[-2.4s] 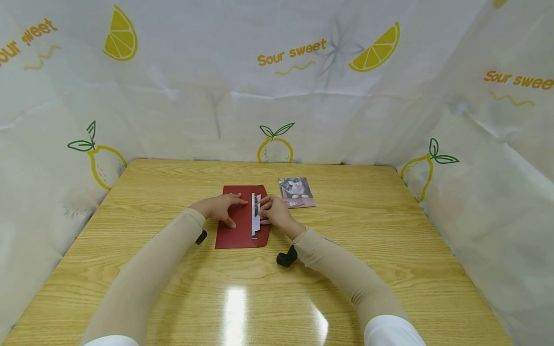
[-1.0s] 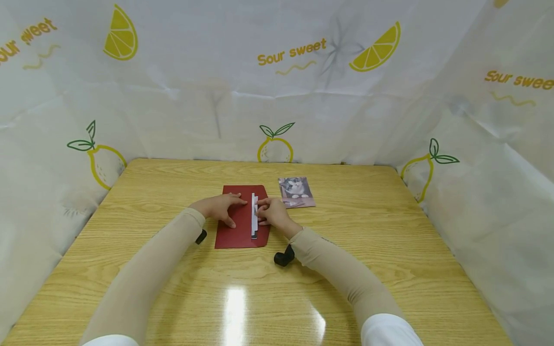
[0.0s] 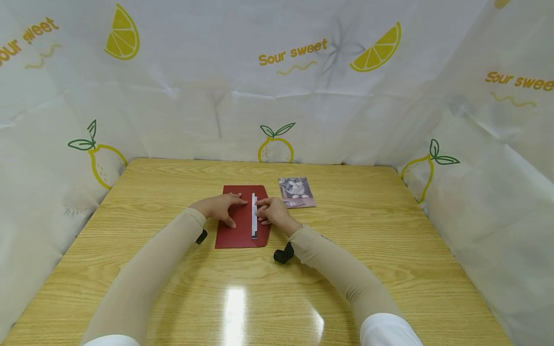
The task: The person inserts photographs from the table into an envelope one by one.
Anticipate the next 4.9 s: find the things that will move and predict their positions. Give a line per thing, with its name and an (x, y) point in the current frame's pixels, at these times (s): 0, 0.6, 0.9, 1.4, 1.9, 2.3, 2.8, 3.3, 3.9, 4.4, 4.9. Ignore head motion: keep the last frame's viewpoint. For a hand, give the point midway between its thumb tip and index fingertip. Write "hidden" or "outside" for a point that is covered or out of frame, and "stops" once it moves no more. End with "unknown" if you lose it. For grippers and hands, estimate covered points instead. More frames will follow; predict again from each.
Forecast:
right hand: (261, 208) (261, 209) (262, 208) (286, 194) (318, 189) (323, 191) (318, 197) stops

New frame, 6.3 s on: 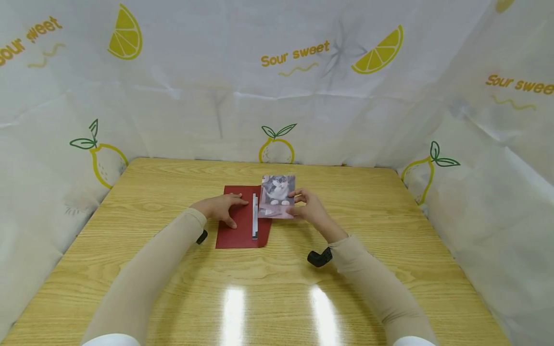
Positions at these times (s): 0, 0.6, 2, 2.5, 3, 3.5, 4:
mauve photo of gray and white pet: (277, 197) (275, 206) (272, 217) (269, 217) (266, 216) stops
right hand: (294, 204) (291, 213) (287, 222) (282, 221) (276, 219) (277, 217) (278, 214)

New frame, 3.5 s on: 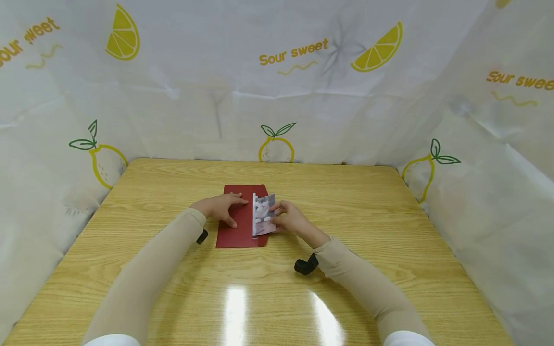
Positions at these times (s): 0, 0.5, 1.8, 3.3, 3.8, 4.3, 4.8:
right hand: (276, 216) (277, 213) (266, 211) stops

